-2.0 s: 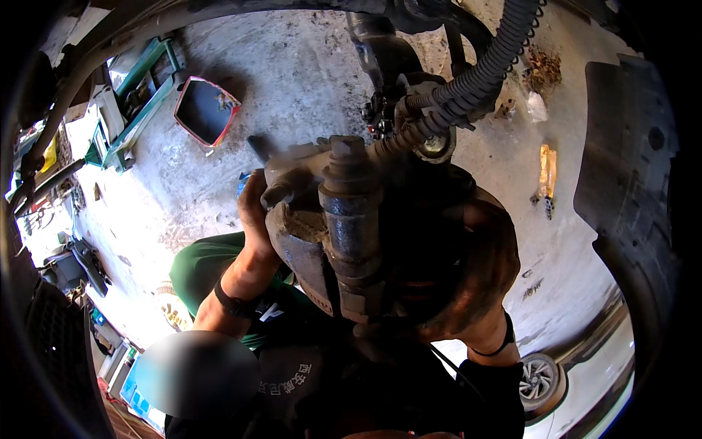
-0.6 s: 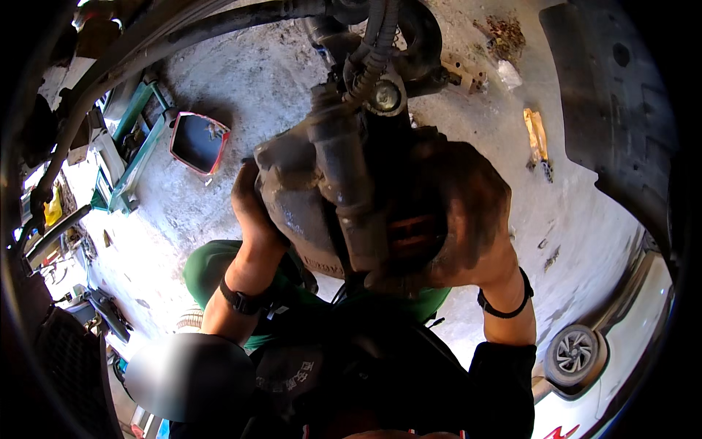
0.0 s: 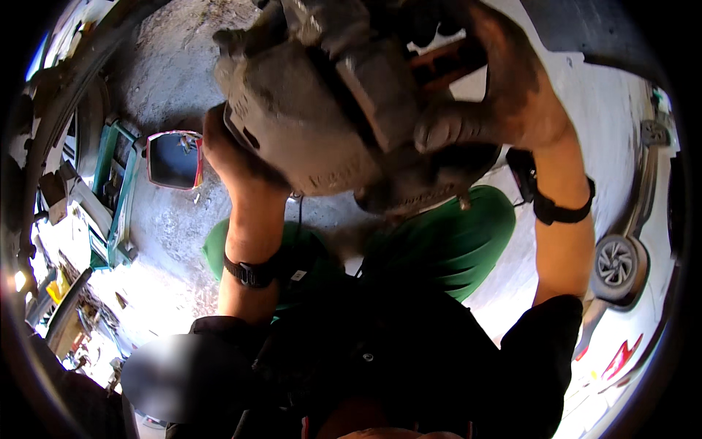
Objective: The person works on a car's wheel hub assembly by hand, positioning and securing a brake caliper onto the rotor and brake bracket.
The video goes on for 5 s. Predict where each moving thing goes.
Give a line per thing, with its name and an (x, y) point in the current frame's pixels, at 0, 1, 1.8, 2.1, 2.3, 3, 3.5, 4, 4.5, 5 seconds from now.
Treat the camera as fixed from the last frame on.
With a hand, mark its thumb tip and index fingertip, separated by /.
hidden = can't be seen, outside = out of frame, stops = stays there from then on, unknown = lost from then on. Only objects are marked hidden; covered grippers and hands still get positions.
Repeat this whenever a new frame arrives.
gray metal brake caliper: (313, 104) (234, 105) (203, 130) (190, 142) (231, 111) (287, 115) (292, 141) (300, 132) (299, 131) (290, 161)
dark steel hex bolt: hidden hidden (501, 72) (488, 63) (475, 56) (334, 6) hidden hidden hidden hidden
left hand: (222, 103)/(252, 77) (181, 134)/(217, 79) (178, 137)/(210, 89) (174, 147)/(214, 92) (179, 134)/(220, 83) (203, 125)/(246, 80) (206, 143)/(243, 104) (218, 134)/(248, 107) (214, 135)/(243, 111) (224, 140)/(240, 111)
right hand: (422, 129)/(413, 11) (551, 32)/(540, 27) (499, 70)/(507, 73) (483, 62)/(480, 62) (483, 43)/(478, 39) (362, 0)/outside (353, 16)/outside (357, 25)/(338, 12) (345, 34)/(328, 18) (354, 37)/(330, 20)

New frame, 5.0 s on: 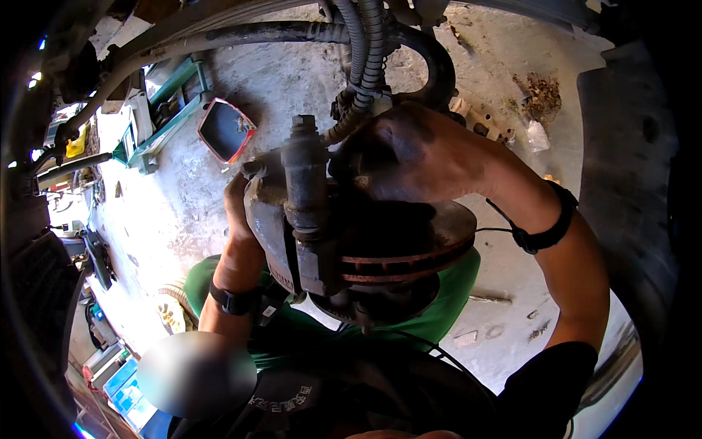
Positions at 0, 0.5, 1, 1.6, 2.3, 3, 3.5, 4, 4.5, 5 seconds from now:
gray metal brake caliper: (292, 214) (291, 229) (290, 241) (273, 236) (275, 174) (324, 166) (350, 176) (319, 194) (296, 209) (293, 221)
left hand: (255, 171)/(280, 154) (241, 174)/(279, 158) (259, 178)/(293, 168) (251, 175)/(283, 162) (236, 152)/(250, 132) (248, 150)/(272, 128) (258, 152)/(279, 128) (231, 191)/(257, 167) (230, 230)/(245, 194) (276, 249)/(240, 197)
right hand: (365, 178)/(367, 144) (365, 181)/(362, 151) (362, 197)/(347, 154) (348, 190)/(342, 151) (366, 145)/(386, 144) (425, 162)/(441, 169) (428, 168)/(440, 177) (399, 161)/(395, 136) (391, 157)/(355, 152) (386, 159)/(343, 159)

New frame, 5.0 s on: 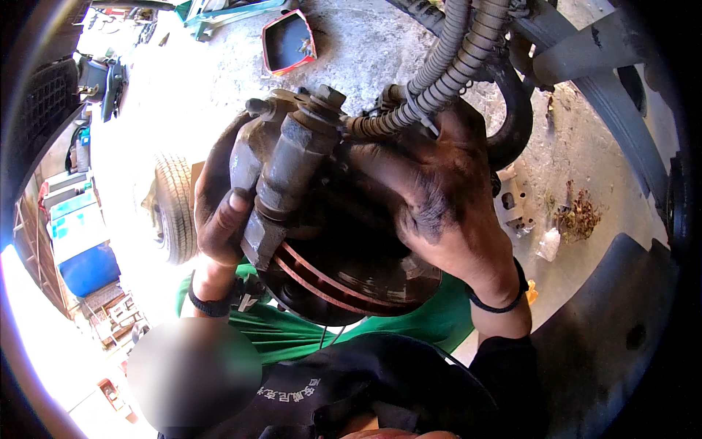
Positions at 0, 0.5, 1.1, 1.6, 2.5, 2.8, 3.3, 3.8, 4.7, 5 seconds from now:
gray metal brake caliper: (280, 170) (278, 175) (274, 170) (277, 166) (277, 159) (275, 149) (270, 160) (271, 160) (270, 169) (277, 168)
left hand: (238, 197)/(247, 118) (241, 193)/(248, 116) (235, 183)/(252, 118) (232, 176)/(246, 119) (278, 238)/(228, 123) (263, 229)/(225, 122) (173, 140)/(225, 111) (284, 128)/(293, 104) (246, 124)/(272, 117) (243, 107)/(290, 107)
right hand: (401, 176)/(358, 150) (396, 178)/(355, 144) (390, 175)/(351, 143) (372, 162)/(346, 135) (373, 164)/(347, 142) (379, 165)/(368, 141) (363, 159)/(347, 137) (374, 150)/(341, 132) (394, 171)/(345, 144) (394, 167)/(344, 139)

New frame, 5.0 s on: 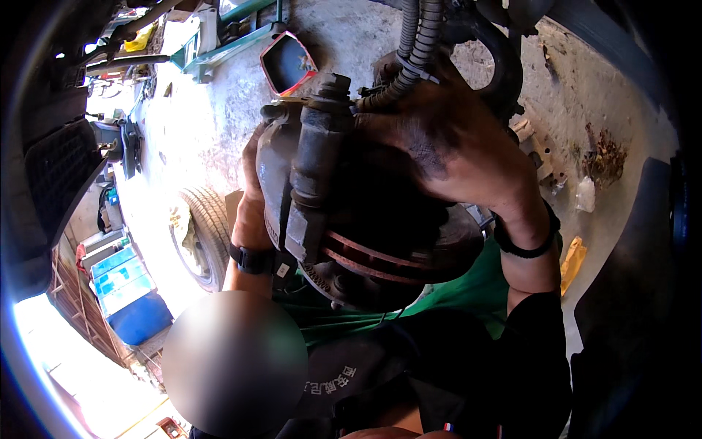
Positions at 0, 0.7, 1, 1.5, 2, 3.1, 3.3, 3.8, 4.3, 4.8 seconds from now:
left hand: (260, 126)/(304, 116) (273, 120)/(310, 106) (277, 123)/(310, 107) (286, 121)/(315, 105) (253, 126)/(301, 110) (263, 122)/(307, 111) (261, 120)/(309, 111) (261, 124)/(305, 112) (292, 161)/(276, 117) (276, 148)/(298, 115)
right hand: (411, 142)/(355, 124) (399, 146)/(354, 127) (402, 144)/(357, 126) (393, 142)/(360, 120) (403, 156)/(358, 124) (395, 147)/(363, 130) (391, 156)/(362, 131) (377, 150)/(358, 125) (379, 153)/(356, 134) (366, 149)/(356, 126)

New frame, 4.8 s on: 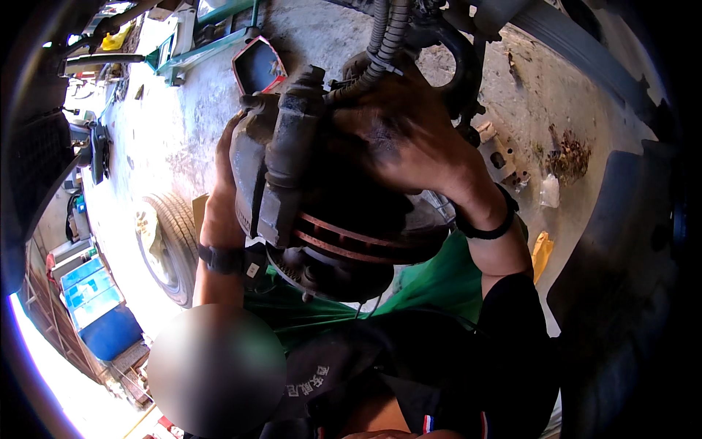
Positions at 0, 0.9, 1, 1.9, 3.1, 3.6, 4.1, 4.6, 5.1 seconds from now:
gray metal brake caliper: (275, 157) (263, 160) (256, 154) (254, 151) (277, 151) (283, 154) (280, 155) (286, 153) (279, 154)
left hand: (250, 142)/(272, 112) (250, 128)/(267, 111) (257, 123)/(267, 107) (262, 160)/(267, 148) (255, 164)/(261, 151) (255, 164)/(260, 150) (255, 157)/(260, 143) (254, 163)/(258, 148) (252, 166)/(255, 149)
right hand: (337, 142)/(329, 119) (356, 136)/(326, 119) (346, 132)/(320, 115) (336, 135)/(330, 121) (350, 139)/(330, 117) (350, 141)/(334, 119) (359, 138)/(331, 111) (358, 145)/(339, 116) (356, 135)/(333, 113)

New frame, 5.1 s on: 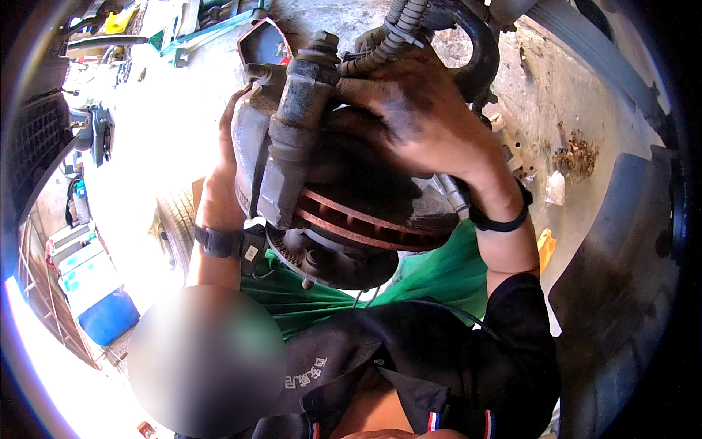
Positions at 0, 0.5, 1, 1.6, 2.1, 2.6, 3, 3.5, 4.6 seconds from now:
gray metal brake caliper: (282, 134) (283, 131) (277, 133) (276, 133) (283, 132) (281, 132) (286, 133) (272, 135) (257, 128)
left hand: (252, 144)/(257, 128) (253, 142)/(257, 125) (248, 147)/(251, 129) (246, 148)/(248, 129) (250, 148)/(250, 129) (247, 145)/(248, 125) (246, 147)/(247, 127) (242, 151)/(242, 130) (235, 172)/(234, 149)
right hand: (364, 114)/(341, 88) (361, 112)/(341, 90) (362, 119)/(338, 98) (356, 125)/(340, 88) (367, 116)/(343, 91) (367, 117)/(343, 91) (368, 120)/(345, 95) (352, 126)/(335, 91) (353, 107)/(343, 91)

